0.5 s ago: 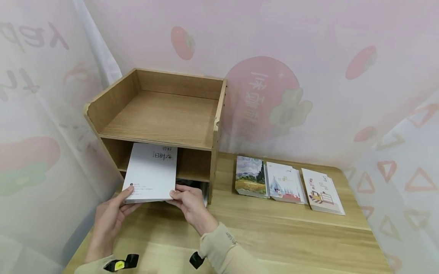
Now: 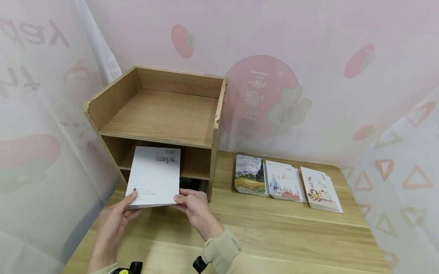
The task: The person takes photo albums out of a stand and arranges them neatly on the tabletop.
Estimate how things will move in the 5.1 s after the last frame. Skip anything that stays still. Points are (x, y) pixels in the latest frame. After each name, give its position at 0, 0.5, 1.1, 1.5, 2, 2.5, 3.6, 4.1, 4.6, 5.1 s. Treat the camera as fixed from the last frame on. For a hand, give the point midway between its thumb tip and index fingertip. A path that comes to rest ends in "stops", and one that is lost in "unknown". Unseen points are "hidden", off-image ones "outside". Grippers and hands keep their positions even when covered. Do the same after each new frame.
white photo album stack with handwritten title: (154, 177) (157, 182) (159, 183) (160, 184) (162, 184) (165, 186) (166, 192) (167, 194) (172, 196) (181, 199)
left hand: (132, 194) (134, 198) (135, 198) (136, 199) (139, 199) (142, 201) (143, 207) (145, 209) (150, 211) (159, 217)
right hand: (169, 193) (172, 199) (174, 201) (175, 201) (179, 202) (181, 206) (183, 211) (185, 214) (190, 214) (198, 218)

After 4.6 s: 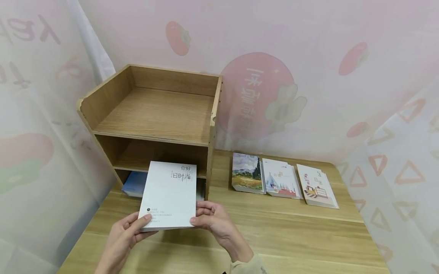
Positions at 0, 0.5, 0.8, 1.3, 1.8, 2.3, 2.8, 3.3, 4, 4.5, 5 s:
white photo album stack with handwritten title: (169, 196) (178, 199) (181, 201) (180, 204) (182, 207) (193, 204) (214, 204) (232, 208) (240, 209) stops
left hand: (146, 211) (156, 217) (159, 220) (157, 219) (159, 222) (170, 220) (192, 218) (209, 221) (217, 219) stops
right hand: (187, 213) (195, 217) (198, 219) (197, 225) (198, 227) (209, 224) (227, 222) (243, 225) (251, 226) stops

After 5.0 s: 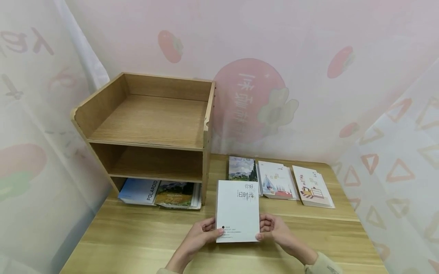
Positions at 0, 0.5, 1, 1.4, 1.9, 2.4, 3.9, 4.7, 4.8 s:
white photo album stack with handwritten title: (238, 211) (240, 216) (235, 217) (233, 219) (231, 215) stops
left hand: (215, 222) (220, 229) (217, 233) (215, 233) (208, 228) stops
right hand: (249, 228) (251, 236) (248, 236) (245, 234) (241, 227) stops

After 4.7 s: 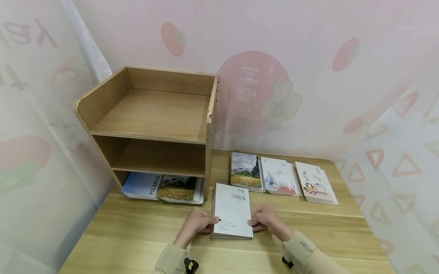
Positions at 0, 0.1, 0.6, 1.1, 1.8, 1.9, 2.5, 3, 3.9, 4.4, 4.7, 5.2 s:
left hand: (212, 222) (212, 222) (212, 220) (212, 219) (212, 220) (212, 220) (212, 219) (207, 217) (185, 209) (168, 206) (158, 204) (156, 199)
right hand: (243, 220) (243, 220) (242, 219) (242, 220) (243, 220) (243, 220) (243, 220) (245, 210) (214, 206) (197, 203) (196, 202) (193, 199)

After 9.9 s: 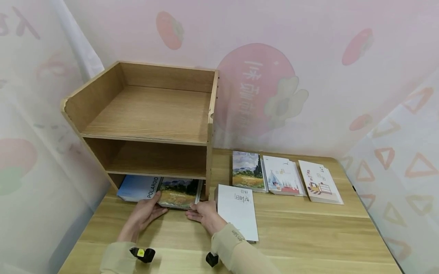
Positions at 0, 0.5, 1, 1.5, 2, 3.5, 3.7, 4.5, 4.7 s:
left hand: (155, 194) (153, 195) (153, 195) (154, 196) (153, 197) (156, 206) (156, 206) (156, 202) (157, 202)
right hand: (186, 204) (188, 204) (187, 204) (187, 204) (188, 205) (187, 214) (188, 213) stops

